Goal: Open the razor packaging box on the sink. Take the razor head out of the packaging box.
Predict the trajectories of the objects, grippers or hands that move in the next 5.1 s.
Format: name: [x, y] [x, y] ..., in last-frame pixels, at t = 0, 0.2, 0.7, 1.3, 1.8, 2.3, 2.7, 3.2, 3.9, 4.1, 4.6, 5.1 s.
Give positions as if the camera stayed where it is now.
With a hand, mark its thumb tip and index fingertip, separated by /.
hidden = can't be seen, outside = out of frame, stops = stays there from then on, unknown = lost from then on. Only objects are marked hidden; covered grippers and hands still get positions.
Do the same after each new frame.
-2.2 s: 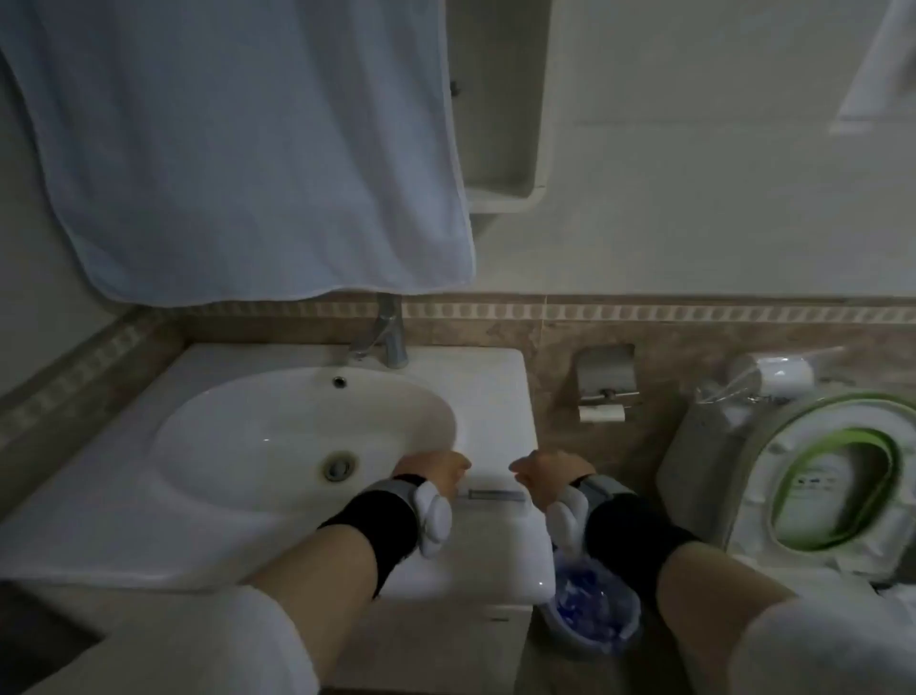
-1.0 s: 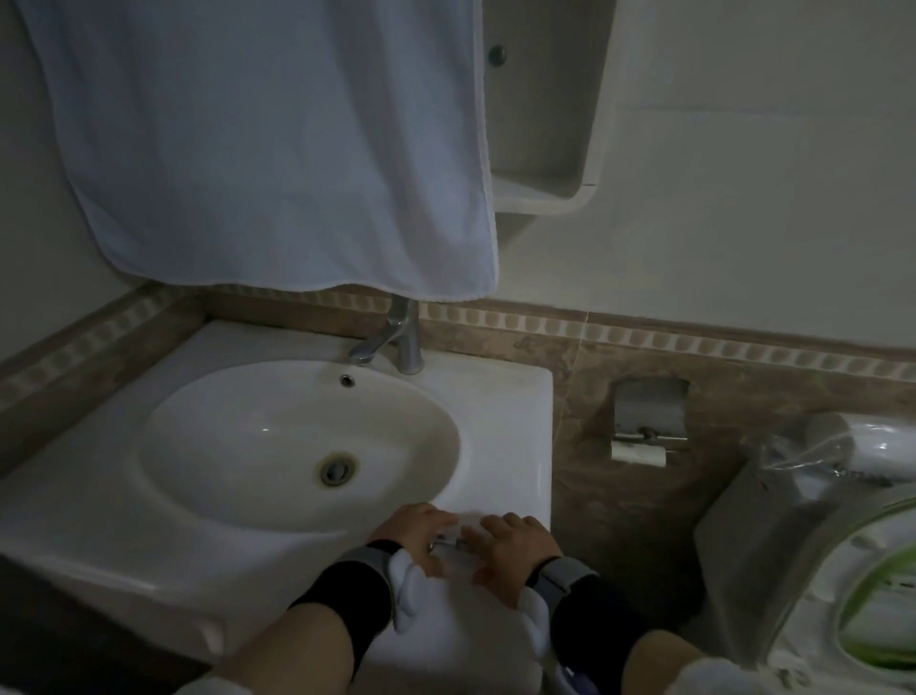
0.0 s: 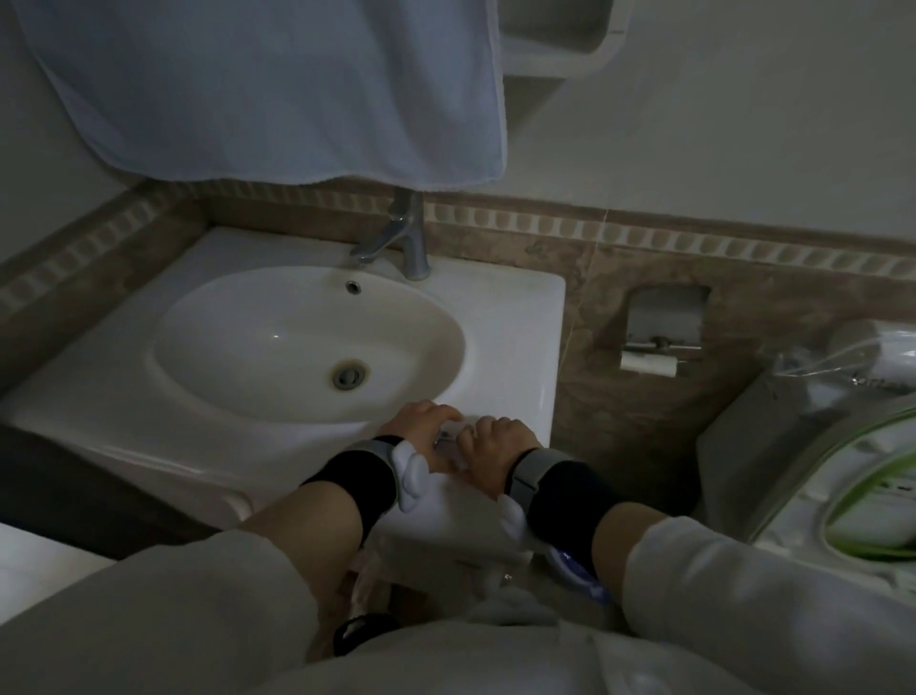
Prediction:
clear plastic razor box: [459, 437] [459, 437] [458, 432] [465, 429] [459, 423] [447, 413] stops
chrome and black razor handle: [462, 437] [462, 437] [462, 437] [462, 437] [462, 437] [457, 432] [458, 423] [459, 404] [463, 416] [460, 414] [456, 404] [448, 391]
black razor head: [439, 438] [439, 438] [439, 438] [439, 438] [439, 438] [429, 438] [427, 425] [427, 404] [437, 404] [435, 405] [425, 407] [423, 399]
left hand: [460, 469]/[460, 417] [452, 466]/[456, 413] [446, 463]/[458, 412] [448, 474]/[442, 386] [448, 479]/[443, 423] [444, 472]/[441, 420] [444, 476]/[439, 415] [438, 427]/[438, 389] [440, 429]/[450, 394] [441, 431]/[451, 395] [437, 430]/[440, 395] [442, 428]/[433, 398]
right hand: [461, 458]/[464, 422] [466, 448]/[466, 419] [465, 455]/[465, 416] [467, 410]/[473, 396] [469, 392]/[466, 375] [454, 442]/[458, 438] [451, 436]/[452, 430] [455, 421]/[453, 417] [451, 395]/[447, 441] [446, 396]/[456, 440] [454, 387]/[454, 428] [422, 406]/[432, 397]

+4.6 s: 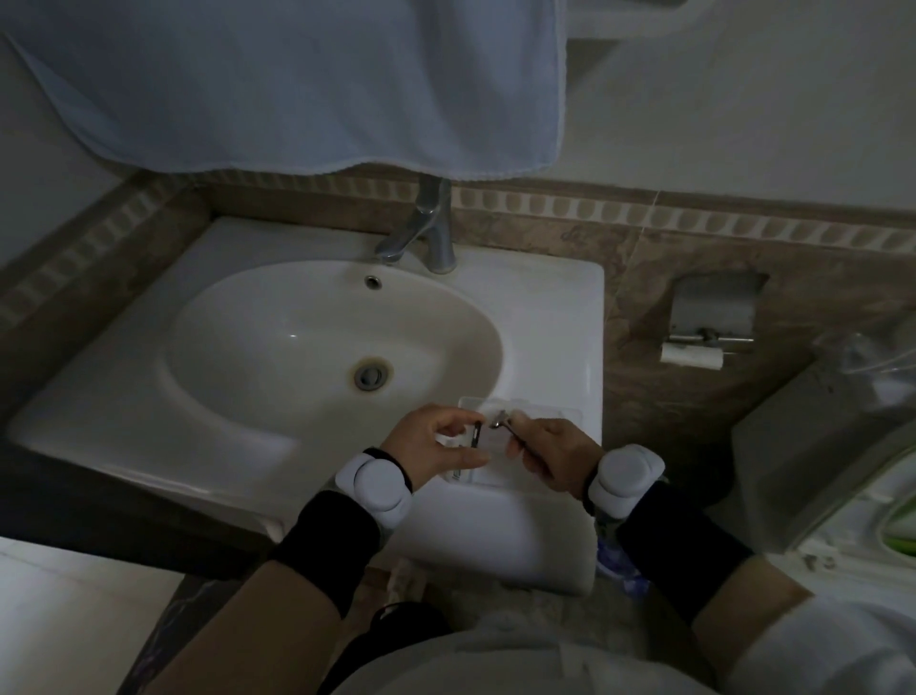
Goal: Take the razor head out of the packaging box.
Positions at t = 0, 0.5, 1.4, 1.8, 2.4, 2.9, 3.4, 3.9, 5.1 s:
chrome and black razor handle: [530, 449] [518, 433] [523, 435] [515, 462] [508, 467] [520, 475] stops
black razor head: [477, 434] [476, 426] [412, 478] hidden hidden hidden hidden hidden hidden
razor head with green strip: hidden hidden [457, 461] [457, 461] [457, 461] [461, 453] [466, 445] [471, 436] [483, 433]
small clear blade cover: hidden hidden [451, 460] [451, 460] [451, 460] [456, 453] [460, 446] [465, 437] [475, 436]
left hand: [488, 456]/[489, 416] [494, 454]/[483, 421] [419, 499]/[411, 441] [472, 490]/[466, 428] [464, 491]/[461, 437] [454, 473]/[461, 438] [467, 492]/[464, 435] [472, 448]/[469, 416] [504, 460]/[493, 417]
right hand: [505, 407]/[508, 455] [471, 430]/[479, 417] [505, 445]/[500, 433] [501, 463]/[501, 452] [481, 463]/[484, 441] [437, 461]/[458, 449] [462, 445]/[473, 449] [474, 432]/[475, 450] [481, 440]/[485, 440]

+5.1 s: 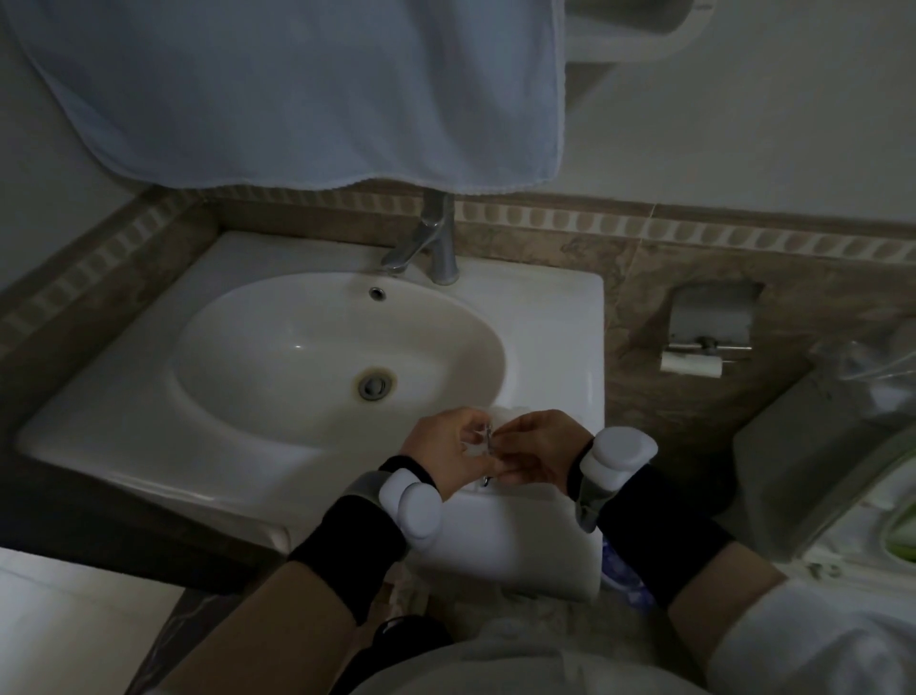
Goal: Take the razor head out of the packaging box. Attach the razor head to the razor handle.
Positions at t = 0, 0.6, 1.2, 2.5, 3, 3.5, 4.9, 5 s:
chrome and black razor handle: [522, 483] [522, 483] [522, 483] [522, 483] [522, 483] [522, 483] [514, 430] [514, 431]
razor head with green strip: [488, 438] [491, 437] [498, 436] [502, 430] [494, 435] [491, 428] [466, 424] [466, 425]
small clear blade cover: [481, 441] [482, 440] [471, 437] [396, 481] hidden hidden hidden hidden
left hand: [509, 464]/[498, 423] [502, 469]/[493, 429] [503, 463]/[490, 413] [424, 468]/[413, 414] [511, 459]/[498, 416] [512, 452]/[497, 419] [474, 443]/[472, 413] [473, 444]/[472, 412]
right hand: [487, 445]/[491, 445] [490, 449]/[493, 453] [500, 438]/[500, 439] [503, 434]/[503, 440] [499, 442]/[497, 449] [488, 430]/[495, 428] [500, 432]/[498, 428] [500, 432]/[495, 427]

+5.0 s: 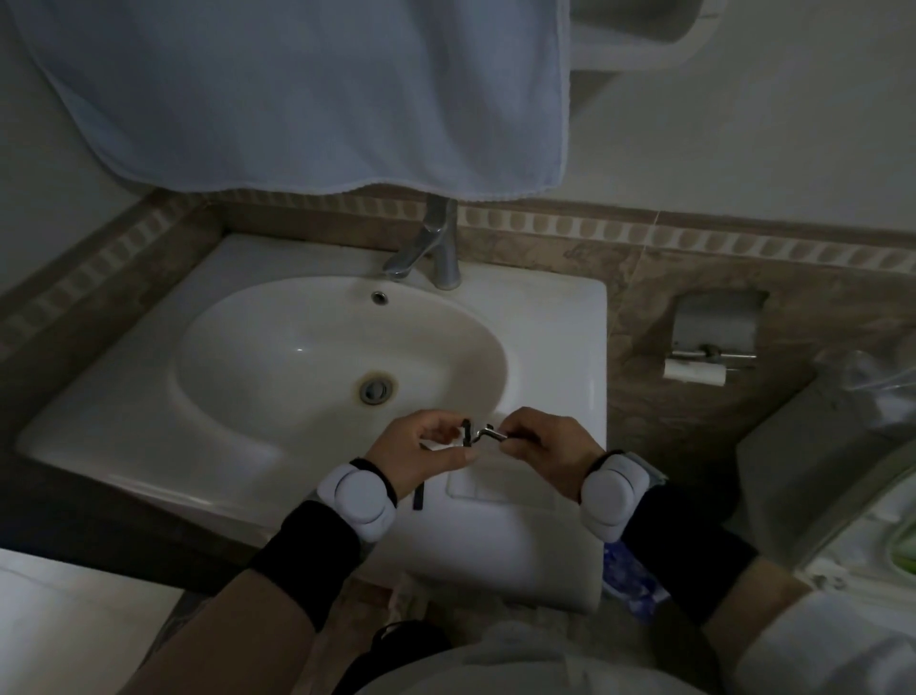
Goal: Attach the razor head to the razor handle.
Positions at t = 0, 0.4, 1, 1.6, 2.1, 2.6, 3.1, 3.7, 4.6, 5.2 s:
chrome and black razor handle: [515, 441] [513, 444] [516, 443] [519, 442] [521, 439] [525, 439] [529, 432] [529, 428] stops
razor head with green strip: [467, 433] [466, 431] [468, 427] [471, 421] [474, 420] [478, 421] [480, 410] [481, 411] [475, 406] [477, 404]
left hand: [474, 452]/[473, 421] [474, 450]/[476, 417] [471, 447]/[476, 417] [471, 441]/[477, 411] [476, 442]/[484, 410] [483, 444]/[492, 419] [476, 431]/[482, 396] [482, 431]/[490, 398] [473, 426]/[482, 394] [474, 421]/[487, 388]
right hand: [501, 441]/[496, 435] [498, 444]/[494, 441] [503, 447]/[495, 442] [500, 442]/[499, 443] [505, 440]/[506, 439] [509, 441]/[515, 443] [512, 432]/[516, 433] [512, 428]/[520, 432] [508, 424]/[517, 429] [508, 422]/[518, 429]

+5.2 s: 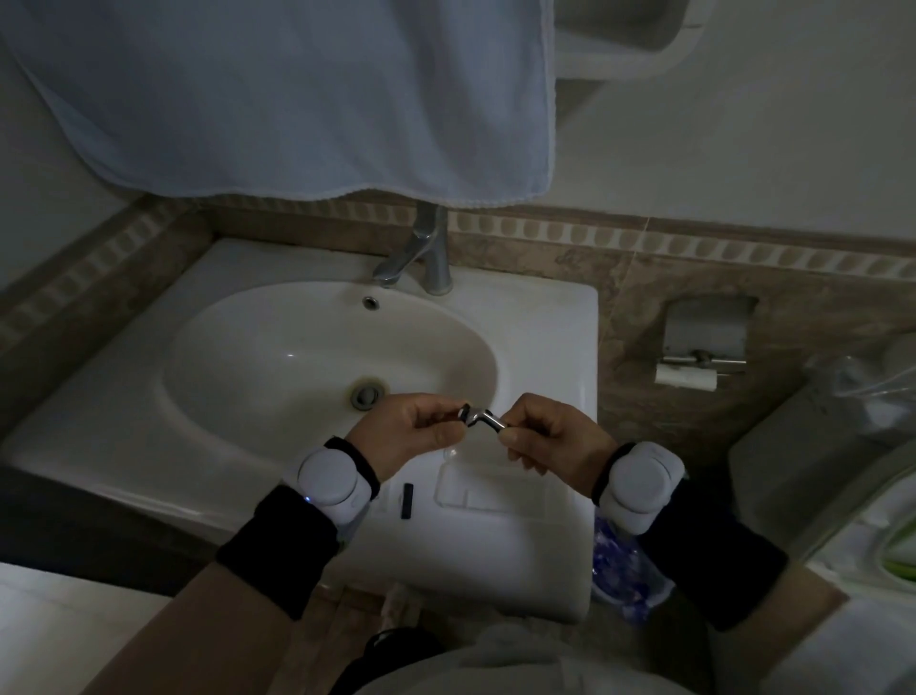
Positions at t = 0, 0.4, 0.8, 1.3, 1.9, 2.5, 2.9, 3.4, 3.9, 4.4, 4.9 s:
chrome and black razor handle: [511, 433] [514, 430] [514, 432] [510, 433] [511, 429] [511, 432] [512, 431] [509, 428] [508, 435] [529, 457] [513, 476]
razor head with green strip: [464, 413] [466, 410] [467, 411] [465, 410] [462, 404] [466, 409] [466, 406] [462, 407] [464, 415] [489, 429] [469, 472]
left hand: [461, 429]/[474, 396] [464, 424]/[476, 398] [465, 424]/[473, 402] [457, 433]/[474, 395] [456, 424]/[471, 395] [461, 430]/[467, 377] [461, 430]/[464, 376] [458, 431]/[465, 378] [466, 439]/[470, 397] [470, 515]/[448, 415] [459, 506]/[447, 419]
right hand: [495, 431]/[504, 438] [498, 427]/[507, 433] [495, 424]/[507, 435] [493, 428]/[505, 437] [495, 425]/[505, 433] [493, 430]/[508, 438] [492, 427]/[509, 437] [490, 427]/[506, 436] [488, 441]/[498, 438] [509, 452]/[506, 445] [497, 479]/[493, 470]

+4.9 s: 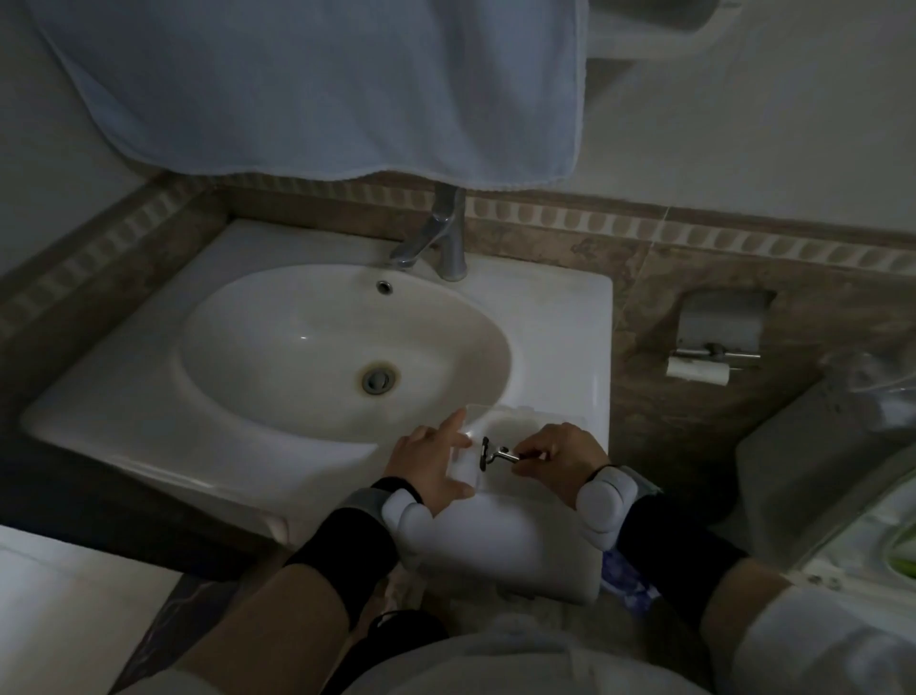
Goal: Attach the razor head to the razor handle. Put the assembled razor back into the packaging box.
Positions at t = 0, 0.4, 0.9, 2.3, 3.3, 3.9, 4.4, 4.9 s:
chrome and black razor handle: [528, 459] [523, 462] [520, 470] hidden [516, 479] stops
black razor head: hidden hidden hidden [418, 481] [414, 433] [443, 435] [459, 438] [465, 433]
razor head with green strip: [484, 454] [481, 458] [477, 469] hidden [473, 474] stops
small clear blade cover: hidden hidden hidden hidden [378, 454] [415, 441] [433, 435] [446, 430]
left hand: [472, 488]/[461, 402] [473, 483]/[462, 411] [472, 487]/[463, 419] [408, 477]/[380, 502] [396, 454]/[390, 460] [438, 446]/[442, 430] [440, 432]/[440, 421] [451, 431]/[454, 418]
right hand: [511, 462]/[506, 454] [506, 466]/[503, 458] [504, 471]/[501, 464] [406, 485]/[392, 460] [397, 425]/[411, 428] [431, 423]/[444, 430] [447, 425]/[458, 434] [455, 417]/[468, 430]

